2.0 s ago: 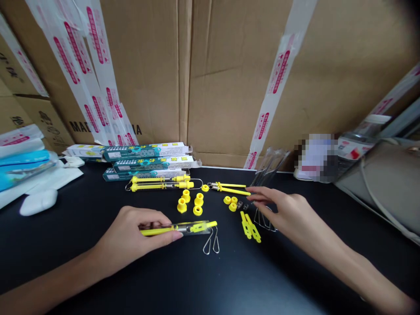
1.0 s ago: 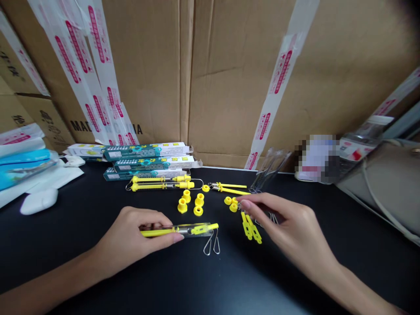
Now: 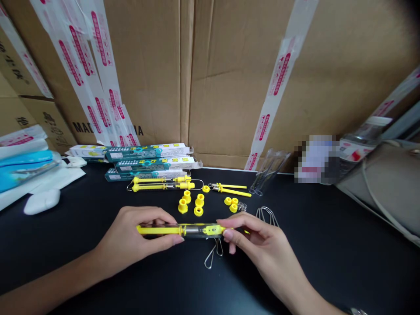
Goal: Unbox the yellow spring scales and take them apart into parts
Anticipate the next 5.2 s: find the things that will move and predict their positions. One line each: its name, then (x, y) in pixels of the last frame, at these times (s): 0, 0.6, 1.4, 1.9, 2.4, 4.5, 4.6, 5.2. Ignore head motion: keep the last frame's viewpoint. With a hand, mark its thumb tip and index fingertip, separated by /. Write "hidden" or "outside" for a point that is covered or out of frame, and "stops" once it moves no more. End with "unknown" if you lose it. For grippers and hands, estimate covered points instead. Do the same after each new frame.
yellow rod with spring and cap: (168, 230) (174, 237) (181, 228) (179, 238) (174, 245) (181, 206) (180, 207) (187, 227)
clear plastic tube: (182, 230) (191, 236) (195, 231) (202, 244) (202, 263) (283, 182) stops
yellow slotted connector: (213, 230) (224, 239) (224, 235) (226, 252) (227, 283) (205, 210) (204, 209) (221, 233)
left hand: (179, 235)/(175, 230) (181, 246)/(187, 224) (164, 214)/(160, 235) (157, 210)/(149, 243) (162, 209)/(142, 242) (173, 203)/(164, 220) (173, 204)/(165, 221) (180, 223)/(172, 235)
right hand: (221, 229)/(217, 226) (214, 244)/(211, 234) (229, 220)/(223, 239) (229, 252)/(221, 246) (232, 287)/(240, 309) (279, 201)/(292, 186) (285, 205)/(299, 197) (215, 231)/(212, 236)

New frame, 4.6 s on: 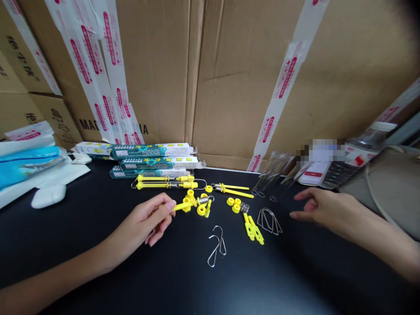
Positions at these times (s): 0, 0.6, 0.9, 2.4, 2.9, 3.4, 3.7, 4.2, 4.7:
yellow rod with spring and cap: (184, 205) (192, 225) (190, 224) (195, 214) (179, 211) (177, 218) (180, 212) (166, 244) (163, 274)
yellow slotted connector: (209, 208) (226, 232) (228, 233) (221, 193) (180, 173) (173, 176) (182, 174) (117, 259) (109, 290)
metal hook: hidden hidden hidden (183, 265) (190, 256) (191, 268) (192, 265) (208, 245) (206, 262)
left hand: (178, 202)/(169, 218) (185, 221)/(176, 233) (187, 229)/(179, 230) (195, 223)/(197, 243) (185, 221)/(195, 230) (186, 228)/(196, 240) (190, 224)/(202, 234) (204, 242)/(190, 239) (215, 299)/(192, 266)
right hand: (288, 208)/(303, 200) (220, 230)/(216, 235) (224, 228)/(213, 226) (218, 230)/(213, 224) (189, 274)/(197, 223) (189, 272)/(199, 236) (192, 272)/(196, 231) (210, 247)/(203, 232) (205, 273)/(197, 238)

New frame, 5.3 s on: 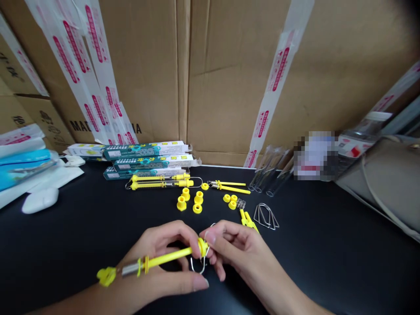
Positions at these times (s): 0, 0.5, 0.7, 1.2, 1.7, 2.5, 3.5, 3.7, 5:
yellow rod with spring and cap: (168, 257) (187, 231) (184, 238) (181, 252) (201, 251) (201, 278) (196, 286) (195, 280) (191, 242)
yellow slotted connector: (106, 277) (119, 226) (128, 227) (126, 233) (143, 238) (160, 232) (157, 236) (157, 235) (129, 243)
metal hook: (199, 262) (212, 244) (209, 257) (202, 272) (199, 266) (199, 290) (202, 273) (200, 273) (204, 241)
left hand: (209, 285)/(196, 260) (171, 207)/(175, 228) (155, 197)/(151, 218) (199, 281)/(193, 233) (225, 296)/(196, 270) (213, 299)/(197, 298) (198, 306)/(179, 304) (193, 293)/(182, 300) (189, 247)/(184, 260)
right hand: (205, 231)/(202, 248) (221, 221)/(217, 227) (218, 228)/(216, 233) (207, 242)/(204, 246) (205, 234)/(204, 250) (202, 253)/(218, 294) (201, 246)/(218, 288) (201, 252)/(205, 278) (202, 247)/(207, 247)

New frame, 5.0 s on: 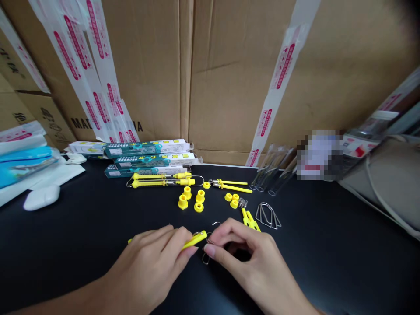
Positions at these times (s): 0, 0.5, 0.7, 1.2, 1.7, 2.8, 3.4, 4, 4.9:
yellow rod with spring and cap: (193, 241) (194, 236) (201, 254) (190, 253) (179, 237) (165, 223) (163, 223) (165, 225) (166, 228)
yellow slotted connector: (130, 241) hidden hidden hidden hidden (208, 244) (213, 247) (210, 246) (206, 250)
metal hook: (205, 240) (207, 244) (212, 254) (225, 256) (216, 228) stops
left hand: (191, 245)/(186, 258) (185, 243)/(183, 263) (191, 257)/(192, 273) (190, 254)/(189, 271) (183, 239)/(194, 238) (186, 246)/(163, 219) (198, 239)/(193, 235) (200, 243)/(189, 240) (202, 258)/(191, 246)
right hand: (204, 245)/(209, 246) (200, 257)/(215, 257) (210, 242)/(215, 250) (227, 238)/(222, 253) (227, 230)/(210, 223) (218, 246)/(209, 251) (210, 252)/(202, 244) (213, 249)/(203, 252) (206, 261)/(201, 249)

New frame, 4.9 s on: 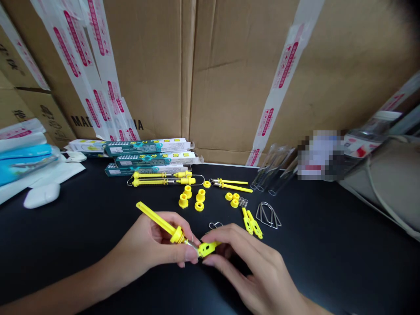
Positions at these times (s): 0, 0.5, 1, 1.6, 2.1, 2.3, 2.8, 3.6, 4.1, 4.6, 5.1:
yellow rod with spring and cap: (167, 227) (163, 232) (164, 232) (168, 242) (161, 235) (160, 241) (159, 231) (172, 221) (199, 236) (211, 226) (231, 181)
yellow slotted connector: (207, 249) (209, 252) (216, 249) (225, 255) (215, 253) (213, 251) (224, 248) (238, 227) stops
left hand: (203, 257)/(192, 245) (203, 255)/(195, 249) (204, 252)/(197, 248) (206, 269)/(202, 259) (204, 261)/(201, 252) (206, 260)/(203, 256) (202, 247)/(195, 259) (202, 252)/(178, 270) (200, 264)/(173, 279) (197, 247)/(151, 295) (191, 225)/(180, 240)
right hand: (207, 260)/(202, 248) (221, 248)/(209, 263) (222, 243)/(218, 266) (223, 231)/(247, 268) (212, 256)/(203, 262) (214, 253)/(206, 269) (216, 250)/(214, 257) (242, 220)/(233, 228) (247, 223)/(231, 217) (243, 210)/(230, 210) (253, 184)/(247, 184)

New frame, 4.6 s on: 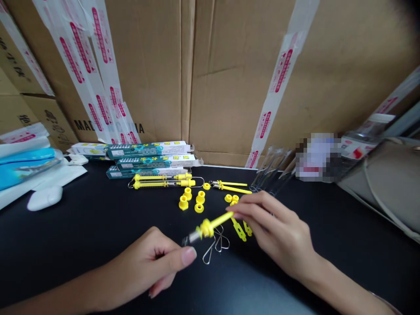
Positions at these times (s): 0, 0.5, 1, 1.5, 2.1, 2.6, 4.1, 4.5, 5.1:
yellow rod with spring and cap: (210, 227) (230, 183) (229, 184) (230, 185) stops
teal and white scale box: (90, 149) (90, 149) (90, 149) (90, 149) (88, 148) (94, 101) (74, 160) (75, 171) hidden
assembled yellow spring scale: hidden hidden hidden hidden hidden hidden (83, 182) (82, 186) (124, 166)
left hand: (197, 248)/(152, 295) (191, 226)/(180, 241) (181, 216)/(173, 236) (103, 141)/(111, 138) (107, 149)/(108, 144) (100, 119)/(78, 105) (100, 155)/(75, 155) (102, 168)/(81, 159) (130, 154)/(129, 160)
right hand: (241, 211)/(229, 211) (251, 186)/(246, 186) (249, 189)/(243, 186) (250, 189)/(243, 186) (247, 194)/(239, 192) (244, 200)/(234, 196) (239, 219)/(223, 213) (233, 223)/(220, 216) (220, 229)/(209, 226)

